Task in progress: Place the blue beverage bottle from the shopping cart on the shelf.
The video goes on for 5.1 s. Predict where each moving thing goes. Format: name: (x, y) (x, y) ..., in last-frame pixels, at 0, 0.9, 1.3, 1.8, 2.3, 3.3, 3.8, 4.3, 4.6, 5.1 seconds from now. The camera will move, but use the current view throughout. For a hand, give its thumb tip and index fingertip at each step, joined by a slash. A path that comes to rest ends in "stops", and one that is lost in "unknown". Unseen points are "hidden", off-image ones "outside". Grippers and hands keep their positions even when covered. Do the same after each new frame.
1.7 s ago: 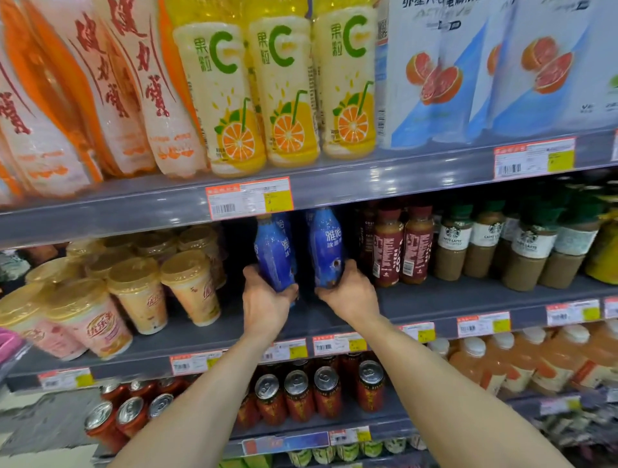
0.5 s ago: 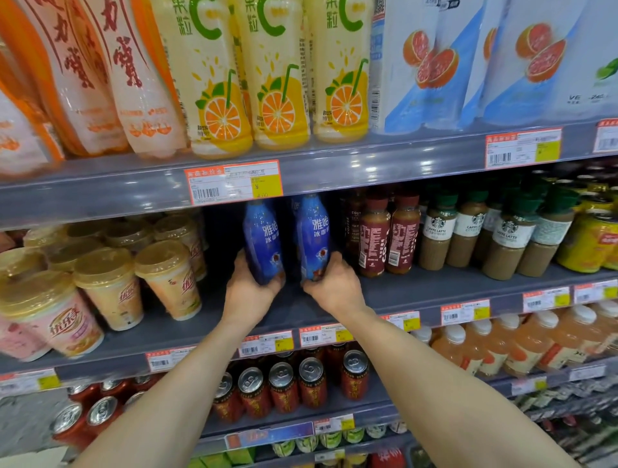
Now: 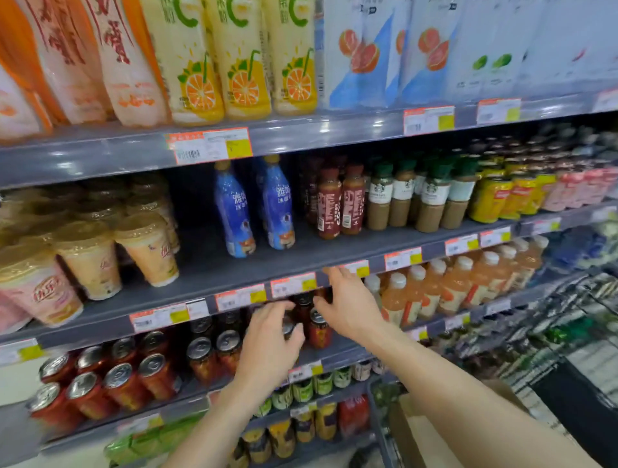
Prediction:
blue iced coffee bottle: hidden (485, 448) (485, 448) (478, 443) (477, 424) (403, 415) (331, 411) (245, 380) (221, 382) (222, 347)
blue iced coffee bottle: hidden (507, 432) (507, 432) (502, 431) (504, 416) (470, 400) (393, 369) (304, 278) (283, 226) (286, 213)
left hand: (299, 322)/(294, 302) outside outside/(488, 455) (509, 467)/outside (505, 459)/(494, 453) outside/(411, 447) outside/(340, 446) (277, 438)/(241, 405) (247, 440)/(211, 404) (251, 388)/(218, 363)
right hand: (317, 295)/(326, 268) outside/(546, 457) (532, 454)/(526, 444) (507, 456)/(517, 450) (508, 447)/(523, 453) (477, 460)/(489, 435) (398, 430)/(409, 395) (293, 322)/(313, 300) (274, 263)/(292, 245) (277, 243)/(293, 229)

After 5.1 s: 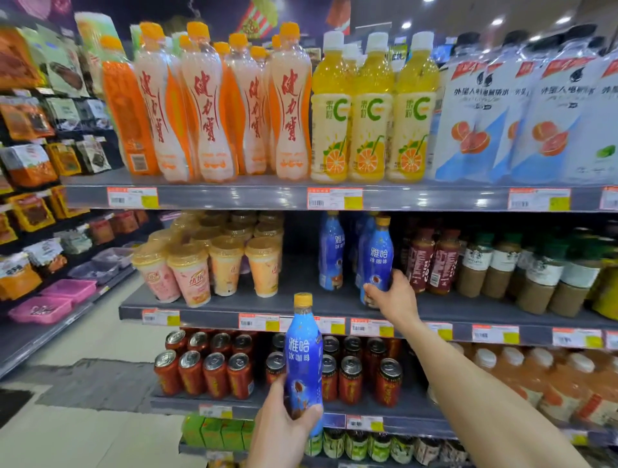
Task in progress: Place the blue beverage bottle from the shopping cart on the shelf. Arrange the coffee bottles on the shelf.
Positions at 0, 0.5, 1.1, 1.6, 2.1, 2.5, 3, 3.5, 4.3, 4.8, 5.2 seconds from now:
blue iced coffee bottle: (303, 363) (331, 290) (336, 262) stops
left hand: (321, 408)/(298, 375) (345, 328)/(327, 308) (345, 294)/(329, 280) (342, 298)/(328, 285) (342, 296)/(326, 279) (342, 295)/(327, 277) (340, 296)/(326, 278) (341, 295)/(327, 278) (415, 312)/(408, 296) (433, 280)/(410, 268) (427, 285)/(411, 270)
right hand: (365, 286)/(382, 277) (370, 305)/(399, 295) (371, 315)/(393, 298) (363, 295)/(387, 290) (363, 295)/(382, 289) (361, 294)/(382, 288) (362, 294)/(383, 290) (359, 296)/(382, 290) (417, 287)/(429, 282) (436, 280)/(445, 281) (429, 283)/(444, 282)

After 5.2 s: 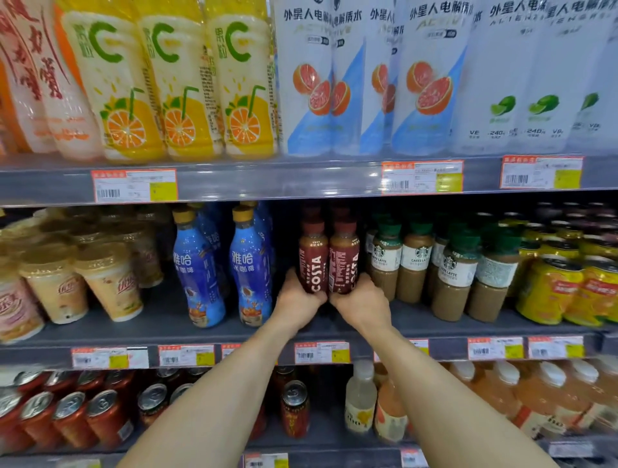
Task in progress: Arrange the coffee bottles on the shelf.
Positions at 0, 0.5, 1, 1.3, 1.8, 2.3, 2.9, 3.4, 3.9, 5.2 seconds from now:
green-capped Starbucks latte bottle: (414, 263) (414, 263) (414, 263) (414, 263) (414, 263) (414, 263) (415, 259) (421, 269) stops
left hand: (327, 292)/(313, 273) (322, 290)/(306, 275) (322, 292)/(308, 276) (323, 294)/(309, 278) (325, 297)/(307, 280) (376, 301)/(353, 268) (396, 281)/(361, 260) (398, 294)/(375, 275) (397, 304)/(377, 279) (404, 303)/(373, 282)
right hand: (329, 289)/(351, 287) (330, 293)/(352, 291) (328, 293)/(355, 289) (329, 293)/(355, 289) (324, 298)/(353, 289) (410, 280)/(419, 266) (411, 235)/(405, 209) (421, 242)/(411, 220) (424, 248)/(415, 226) (455, 242)/(450, 222)

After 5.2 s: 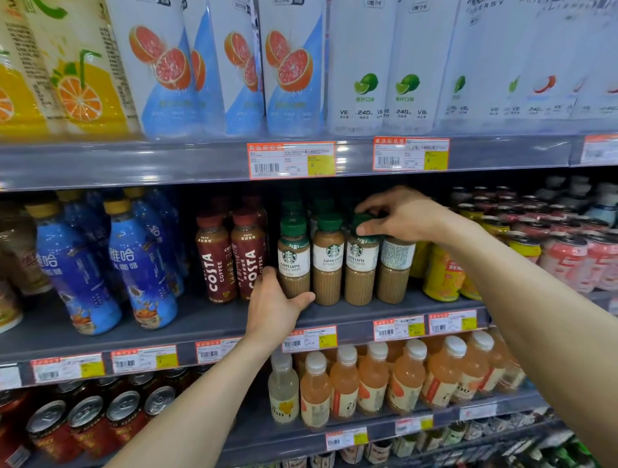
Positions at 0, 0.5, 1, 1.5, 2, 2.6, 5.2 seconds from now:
right hand: (355, 227)/(354, 207) (394, 222)/(392, 210) (404, 229)/(390, 208) (411, 227)/(388, 213) (398, 226)/(387, 208) (378, 198)/(381, 186) unknown

